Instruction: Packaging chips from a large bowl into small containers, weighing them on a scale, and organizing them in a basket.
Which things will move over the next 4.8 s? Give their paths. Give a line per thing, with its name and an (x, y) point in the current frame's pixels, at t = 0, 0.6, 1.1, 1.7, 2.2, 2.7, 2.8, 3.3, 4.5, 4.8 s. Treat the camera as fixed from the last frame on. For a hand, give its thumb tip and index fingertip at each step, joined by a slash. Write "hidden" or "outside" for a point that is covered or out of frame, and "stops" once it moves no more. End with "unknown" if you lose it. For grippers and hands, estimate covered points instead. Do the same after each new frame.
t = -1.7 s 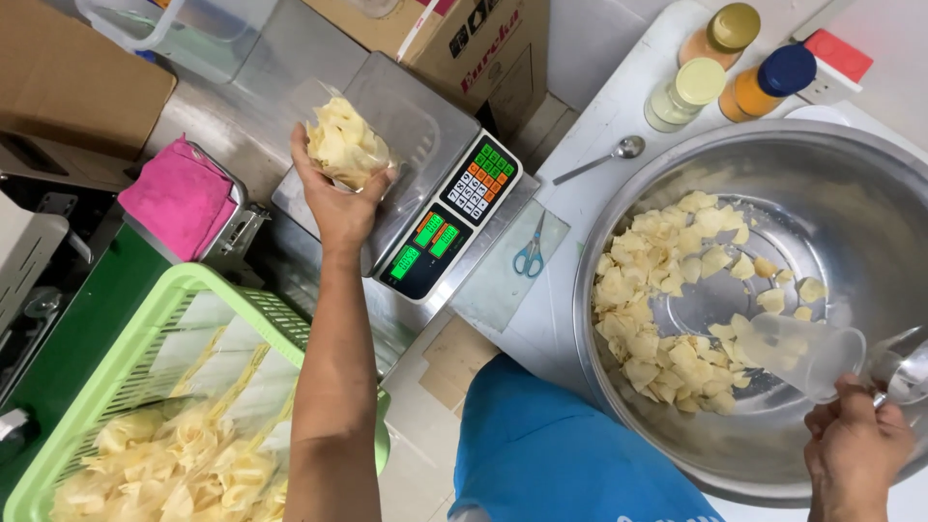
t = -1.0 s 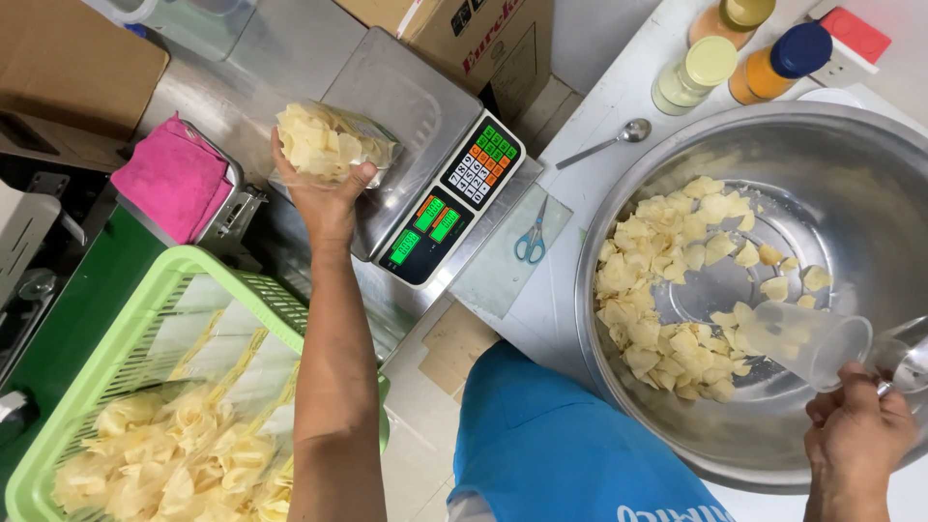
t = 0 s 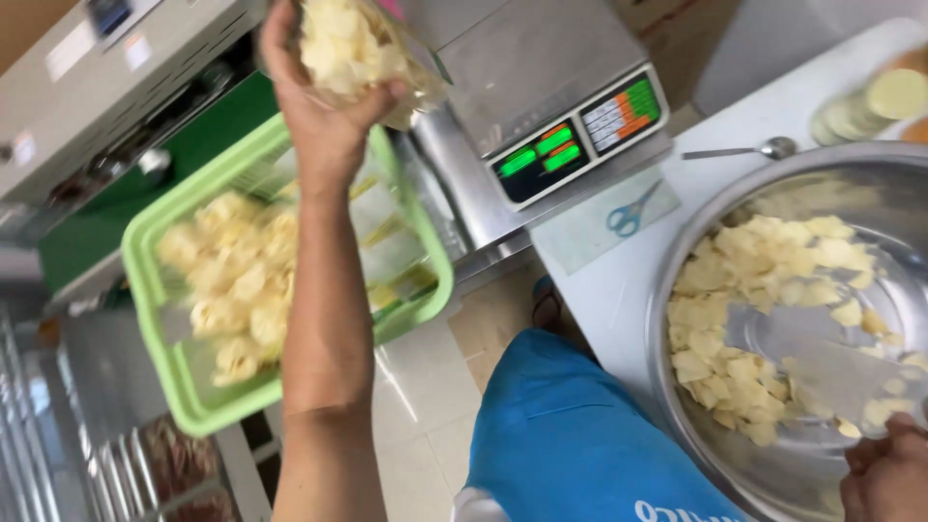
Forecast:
clear pouch filled with chips: (362, 55) (126, 209) (188, 205) (193, 219) (185, 221) (163, 229) (163, 229) hidden hidden hidden
clear chip pouch with yellow-green label: hidden (367, 287) (367, 287) (367, 287) (367, 287) (367, 287) (367, 287) (283, 228) (624, 431) (579, 335)
translucent plastic funnel cup: (856, 383) (800, 356) (727, 376) (664, 358) (660, 365) (665, 372) (661, 371) (715, 347) (714, 419) (614, 297)
metal scoop: hidden hidden hidden hidden hidden hidden hidden (744, 400) (784, 341) (880, 348)
left hand: (400, 88)/(291, 9) (165, 206)/(50, 208) (194, 194)/(162, 225) (228, 191)/(180, 199) (235, 214)/(244, 222) (265, 255)/(265, 258) (311, 302)/(315, 276) (173, 254)/(193, 266) (702, 482)/(728, 360) (627, 370)/(603, 240)
right hand: (886, 429)/(893, 444) (831, 417)/(846, 420) (754, 426)/(756, 446) (692, 393)/(682, 424) (684, 403)/(679, 417) (691, 407)/(687, 424) (684, 405)/(687, 417) (754, 393)/(753, 419) (769, 401)/(758, 398) (881, 402)/(871, 401)

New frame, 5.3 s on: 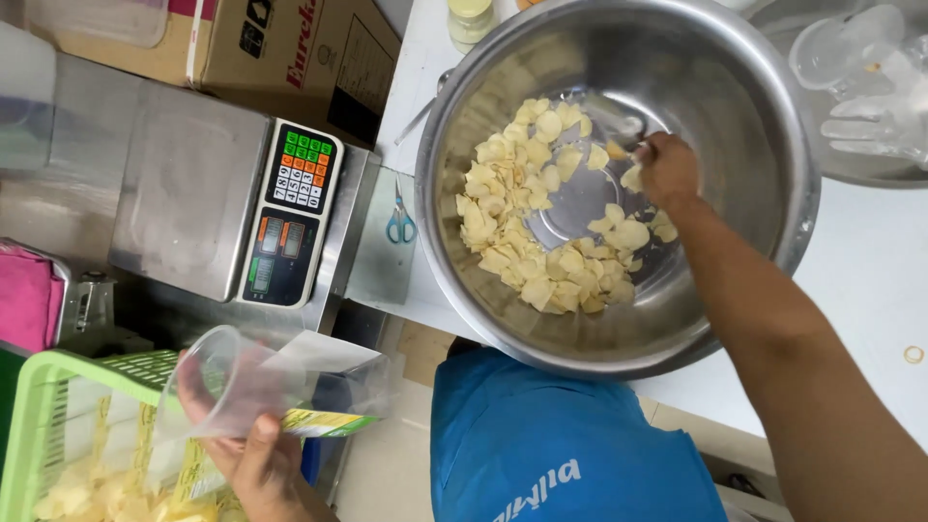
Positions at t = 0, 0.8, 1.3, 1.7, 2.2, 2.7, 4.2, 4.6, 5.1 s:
clear chip pouch with yellow-green label: (319, 386) (336, 383) (354, 359) (357, 357) (358, 360) (382, 332) (499, 275) (413, 281) (393, 291)
translucent plastic funnel cup: (232, 383) (260, 362) (282, 333) (279, 336) (284, 342) (334, 312) (502, 263) (398, 263) (359, 277)
metal scoop: (618, 123) (594, 121) (708, 52) (748, 53) (546, 212) (514, 261) (666, 192) (646, 283) (627, 163)
left hand: (271, 420)/(188, 351) (303, 394)/(222, 336) (328, 371)/(250, 308) (323, 374)/(244, 316) (333, 374)/(246, 317) (390, 342)/(272, 282) (513, 301)/(439, 231) (440, 290)/(310, 243) (411, 297)/(280, 262)
right hand: (643, 145)/(643, 149) (612, 159)/(622, 159) (708, 111)/(711, 103) (735, 100)/(751, 101) (584, 229)/(575, 220) (541, 272)/(539, 282) (751, 193)/(746, 192) (676, 268)/(690, 277) (662, 191)/(663, 181)

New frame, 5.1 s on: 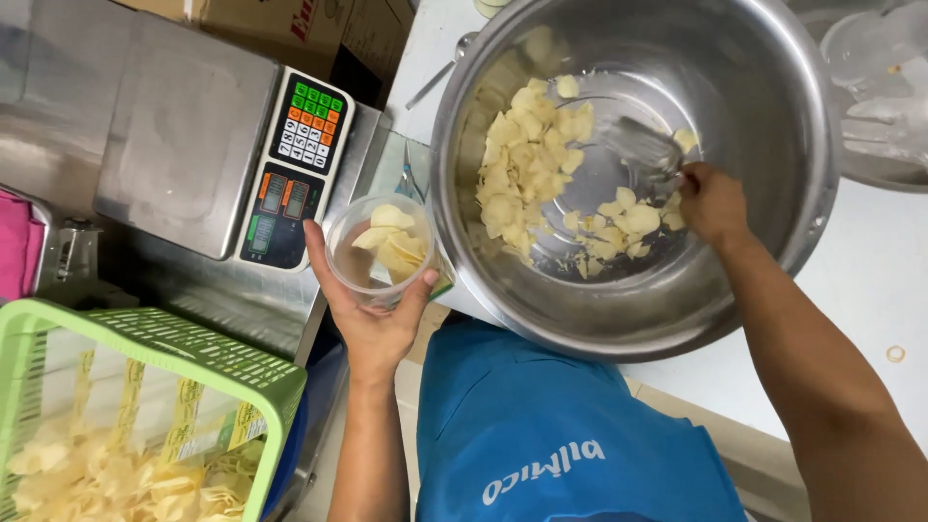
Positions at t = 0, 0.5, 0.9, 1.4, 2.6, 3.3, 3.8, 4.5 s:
clear chip pouch with yellow-green label: (406, 264) (412, 255) (417, 262) (530, 243) (427, 270) (439, 263) stops
translucent plastic funnel cup: (381, 246) (393, 238) (419, 239) (558, 217) (465, 253) (474, 246) (449, 221) (452, 232)
metal scoop: (642, 151) (515, 239) (552, 224) (617, 212) (453, 145) (473, 130) (639, 149) (522, 246)
left hand: (432, 271)/(301, 225) (442, 266)/(315, 214) (455, 271)/(342, 208) (554, 259)/(492, 174) (475, 283)/(373, 213) (470, 273)/(397, 214) stops
right hand: (676, 182)/(676, 172) (549, 253)/(546, 247) (607, 236)/(595, 231) (701, 204)/(700, 209) (505, 226)/(529, 241) (507, 229)/(525, 246) (650, 186)/(657, 192) (528, 260)/(527, 265)

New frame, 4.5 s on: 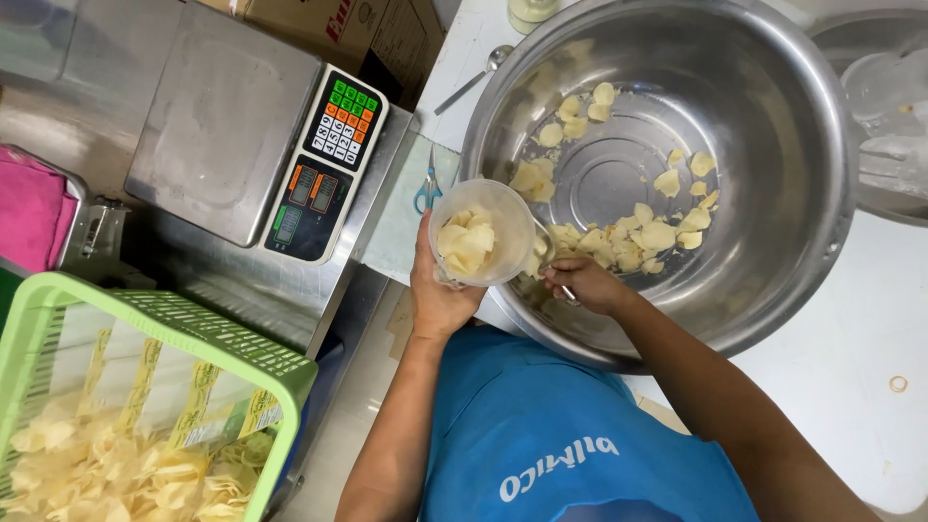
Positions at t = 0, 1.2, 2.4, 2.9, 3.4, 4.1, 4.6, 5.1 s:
clear chip pouch with yellow-green label: (461, 258) (495, 245) (491, 232) (507, 220) (534, 244) (602, 285) (603, 273) (577, 288)
translucent plastic funnel cup: (481, 232) (540, 226) (613, 212) (677, 248) (605, 203) hidden hidden hidden
metal scoop: (539, 254) (653, 59) (686, 85) (756, 134) (660, 142) (574, 132) (568, 129) (559, 152)
left hand: (496, 269)/(428, 210) (507, 269)/(456, 202) (489, 270)/(439, 203) (480, 248)/(454, 184) (543, 292)/(479, 190) (614, 374)/(561, 175) (616, 353)/(544, 183) (611, 353)/(546, 215)
right hand: (545, 268)/(542, 273) (686, 177)/(681, 150) (659, 189)/(679, 216) (721, 226)/(729, 237) (625, 211)/(624, 226) (593, 217)/(591, 237) (598, 218)/(594, 234) (589, 230)/(586, 245)

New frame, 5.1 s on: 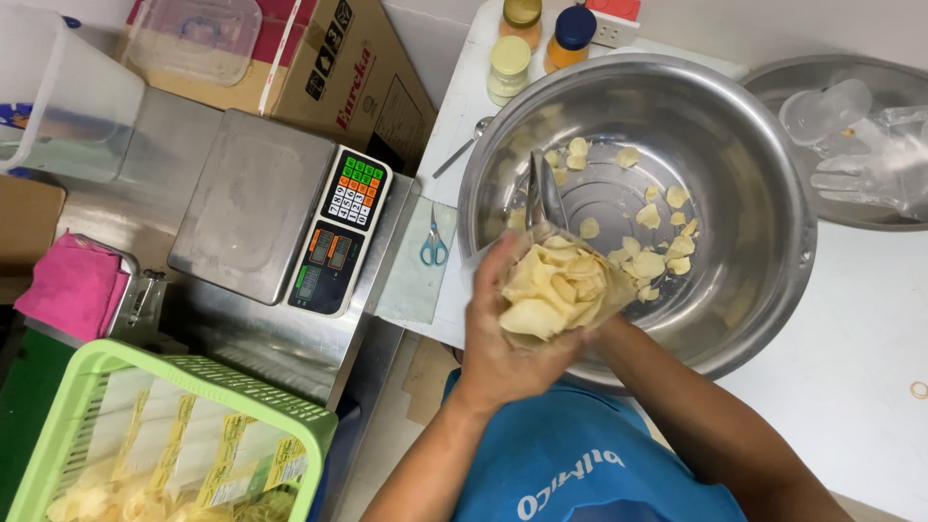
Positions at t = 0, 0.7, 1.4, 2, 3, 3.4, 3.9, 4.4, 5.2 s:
clear chip pouch with yellow-green label: (560, 287) (548, 273) (211, 178) (209, 178) (239, 195) (236, 202) (313, 310) (326, 331) (460, 267)
translucent plastic funnel cup: hidden hidden (640, 271) (636, 270) (794, 377) hidden hidden hidden (738, 366)
metal scoop: (544, 193) (543, 186) (712, 226) (701, 223) (879, 385) (896, 277) (658, 174) (552, 240) (587, 206)
left hand: (597, 341)/(527, 230) (563, 331)/(507, 204) (260, 192)/(186, 179) (242, 204)/(131, 189) (257, 192)/(203, 177) (274, 203)/(208, 182) (352, 326)/(280, 294) (368, 344)/(299, 317) (465, 310)/(411, 238)
right hand: (579, 258)/(579, 272) (577, 251)/(577, 262) (672, 277)/(680, 286) (664, 274)/(673, 282) (817, 388)/(818, 404) (860, 330)/(865, 339) (682, 199)/(682, 206) (586, 237)/(585, 239) (665, 208)/(643, 190)

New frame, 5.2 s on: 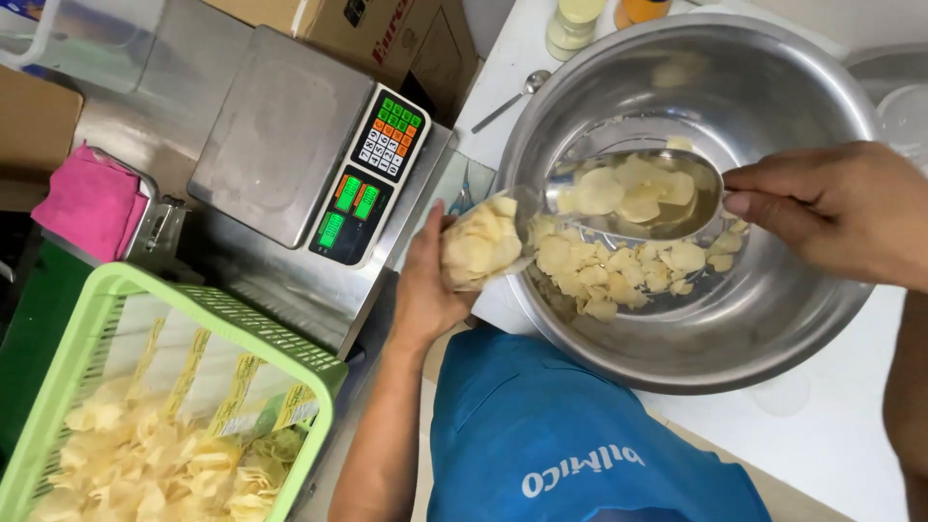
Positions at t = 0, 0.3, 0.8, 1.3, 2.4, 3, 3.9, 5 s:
clear chip pouch with yellow-green label: (486, 241) (498, 238) (265, 137) (232, 117) (311, 139) outside (255, 470) (280, 471)
empty clear pouch with yellow-green label: (293, 406) (293, 406) (293, 406) (293, 406) (293, 406) (293, 406) (293, 406) (193, 349)
metal scoop: (638, 196) (547, 186) (733, 179) (752, 238) (757, 209) (653, 178) (533, 282) (876, 429)
left hand: (485, 285)/(438, 203) (512, 273)/(455, 190) (318, 162)/(243, 136) (288, 142)/(181, 122) (341, 172)/(242, 115) outside (270, 515)/(243, 469) (165, 424)/(188, 400)
right hand: (729, 213)/(706, 187) (696, 206)/(644, 179) (790, 233)/(783, 231) (789, 292)/(783, 291) (789, 279)/(777, 281) (705, 221)/(704, 218) (574, 338)/(568, 340) (816, 412)/(814, 444)

